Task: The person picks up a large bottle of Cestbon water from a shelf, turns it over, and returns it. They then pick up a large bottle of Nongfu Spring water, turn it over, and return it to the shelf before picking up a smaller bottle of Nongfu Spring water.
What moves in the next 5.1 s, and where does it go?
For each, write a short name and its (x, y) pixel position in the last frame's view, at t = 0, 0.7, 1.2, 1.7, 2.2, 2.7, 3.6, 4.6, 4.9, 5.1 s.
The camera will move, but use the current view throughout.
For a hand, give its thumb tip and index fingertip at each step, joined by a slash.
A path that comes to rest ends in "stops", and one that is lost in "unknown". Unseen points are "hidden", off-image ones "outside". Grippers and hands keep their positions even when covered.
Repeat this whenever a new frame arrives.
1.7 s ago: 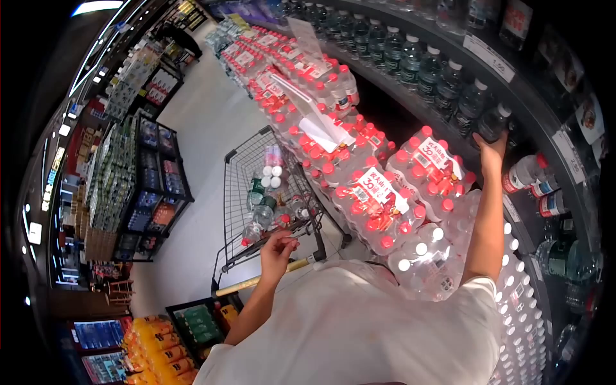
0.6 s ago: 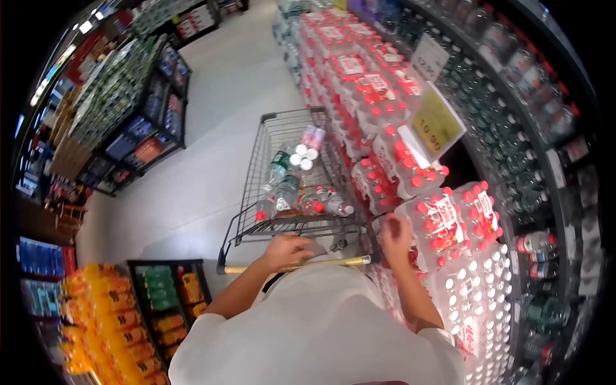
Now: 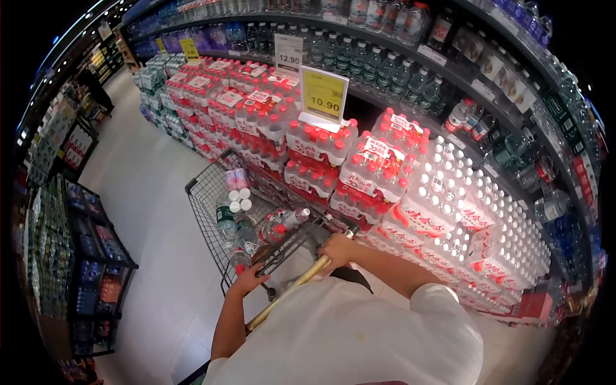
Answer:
wire shopping cart with yellow handle: (255, 226) (262, 242) (283, 268) (317, 284) (348, 310) (381, 334) (414, 329) (401, 290) stops
large green-label Cestbon water bottle: (246, 234) (246, 234) (246, 234) (246, 234) (246, 234) (246, 234) (246, 234) (371, 301) (384, 304) (410, 308)
left hand: (267, 280)/(260, 265) (269, 309)/(268, 290) (308, 327)/(304, 311) (351, 334)/(346, 321) (378, 356)/(369, 344) (392, 368)/(385, 356) (400, 359)/(397, 360) (387, 317)/(375, 316) (393, 315)/(380, 314) (415, 298)/(399, 309)
right hand: (324, 271)/(328, 257) (335, 291)/(334, 288) (374, 304)/(372, 301) (412, 304)/(409, 301) (432, 327)/(429, 325) (446, 346)/(446, 341) (465, 348)/(469, 337) (463, 324)/(462, 321) (461, 318)/(457, 316) (469, 312)/(465, 311)

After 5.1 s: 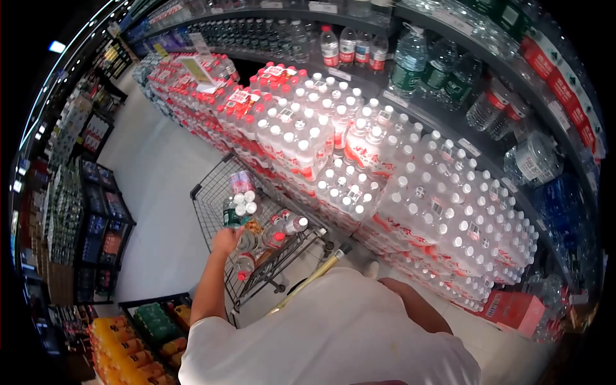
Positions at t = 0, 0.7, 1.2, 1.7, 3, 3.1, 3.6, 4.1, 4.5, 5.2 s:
large green-label Cestbon water bottle: (244, 241) (338, 219) (328, 179) (350, 189) (354, 183) (358, 180) (405, 178) (435, 170) (454, 172) (454, 164)
left hand: (244, 229)/(234, 238) (256, 275)/(266, 227) (265, 190)/(336, 180) (281, 224)/(355, 196) (278, 206)/(354, 200) (292, 199)/(368, 201) (487, 228)/(478, 183) (525, 221)/(534, 180) (538, 221)/(551, 186) (492, 219)/(509, 147)
right hand: (375, 288)/(374, 285) (369, 228)/(337, 225) (381, 256)/(339, 253) (351, 268)/(313, 290) (328, 331)/(365, 266) (335, 331)/(371, 265) (445, 269)/(421, 229) (491, 246)/(453, 217) (507, 246)/(477, 208) (495, 251)/(506, 212)

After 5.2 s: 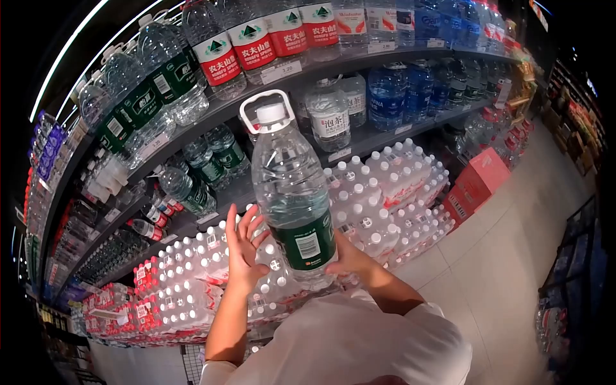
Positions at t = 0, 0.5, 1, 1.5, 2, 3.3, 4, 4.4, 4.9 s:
wire shopping cart with yellow handle: (195, 362) (195, 362) (195, 362) (195, 362) (195, 362) (195, 362) (195, 362) (195, 362) outside
large green-label Cestbon water bottle: (294, 197) (272, 268) (259, 244) (245, 250) (235, 261) (209, 176) stops
left hand: (281, 268)/(232, 205) (280, 288)/(235, 247) (267, 274)/(227, 244) (266, 272)/(233, 249) (265, 276)/(234, 255) (268, 362)/(266, 358) (267, 358)/(266, 355) (266, 362)/(265, 358) outside
right hand: (322, 272)/(312, 220) (278, 282)/(271, 247) (271, 277)/(259, 248) (229, 272)/(214, 235) (195, 267)/(195, 255) (179, 157)/(184, 142) (272, 256)/(264, 244) (253, 324)/(240, 316) (284, 366)/(273, 360)

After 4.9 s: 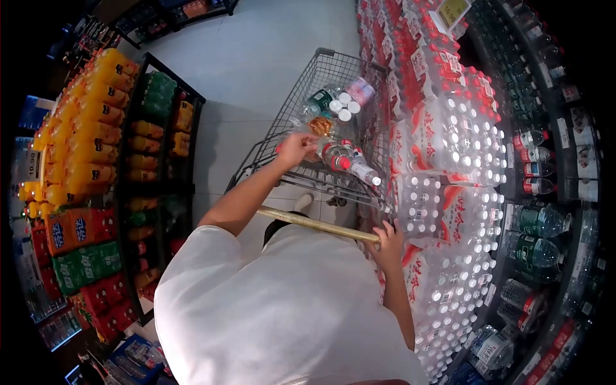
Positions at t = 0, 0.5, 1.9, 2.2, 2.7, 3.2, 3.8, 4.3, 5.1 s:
wire shopping cart with yellow handle: (322, 135) (336, 123) (345, 130) (342, 139) (367, 163) (375, 155) stops
large green-label Cestbon water bottle: (316, 104) (316, 104) (317, 127) (315, 143) (322, 164) (410, 182) (443, 204) (455, 206) (458, 250)
left hand: (316, 148)/(317, 140) (301, 126)/(301, 124) (324, 158)/(315, 145) (313, 174)/(309, 165) (339, 173)/(323, 167) (568, 152)/(540, 171) (498, 286)/(552, 197) (491, 252)/(492, 241) (461, 309)/(488, 264)
right hand: (365, 242)/(376, 229) (380, 227)/(382, 224) (392, 232)/(394, 229) (392, 235)/(393, 235) (400, 238)/(404, 236) (439, 238)/(427, 216) (445, 281)/(446, 259) (413, 278)/(389, 281) (410, 266)/(383, 254)

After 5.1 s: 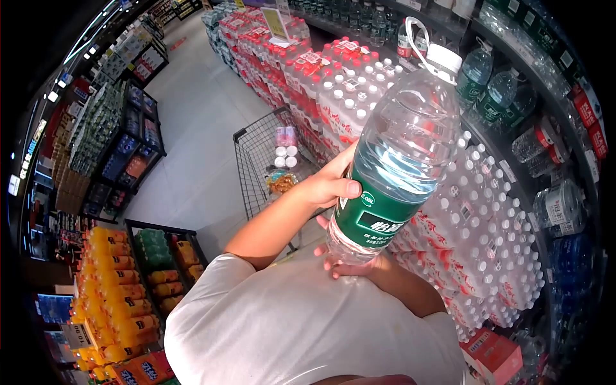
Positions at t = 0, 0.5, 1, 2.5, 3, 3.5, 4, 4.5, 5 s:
large green-label Cestbon water bottle: (395, 164) (391, 163) (381, 154) (372, 157) (370, 160) (361, 166) (430, 170) (455, 204) (489, 173)
left hand: (357, 187)/(389, 142) (363, 170)/(393, 144) (350, 143)/(389, 140) unknown
right hand: (358, 210)/(318, 217) (357, 218)/(325, 223) (354, 221)/(326, 237) (348, 229)/(320, 251) (346, 229)/(316, 249) (350, 221)/(320, 234) (440, 214)/(421, 217) (512, 217)/(500, 197) (527, 204)/(518, 196)

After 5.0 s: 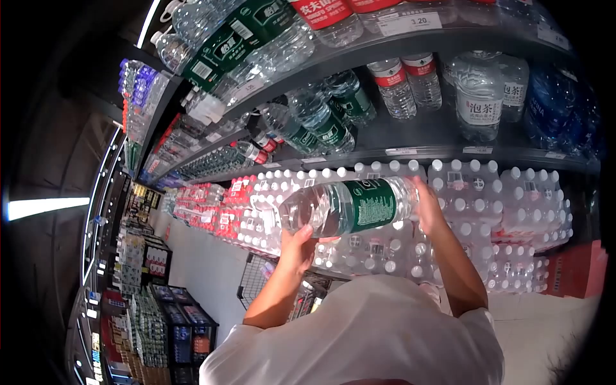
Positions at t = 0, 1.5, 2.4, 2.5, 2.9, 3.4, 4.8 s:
wire shopping cart with yellow handle: (269, 284) (269, 284) (269, 284) (269, 284) (284, 309) (276, 306) (276, 306)
large green-label Cestbon water bottle: (351, 206) (355, 115) (343, 111) stops
left hand: (310, 230)/(309, 202) (348, 91)/(316, 78) (296, 293)/(291, 290) (301, 302)/(298, 300) (308, 310)/(311, 314) (307, 308)/(307, 311) (298, 309)/(297, 305)
right hand: (418, 179)/(405, 180) (443, 206)/(448, 201) (390, 217)/(389, 210) (349, 240)/(347, 230) (332, 257)/(328, 237) stops

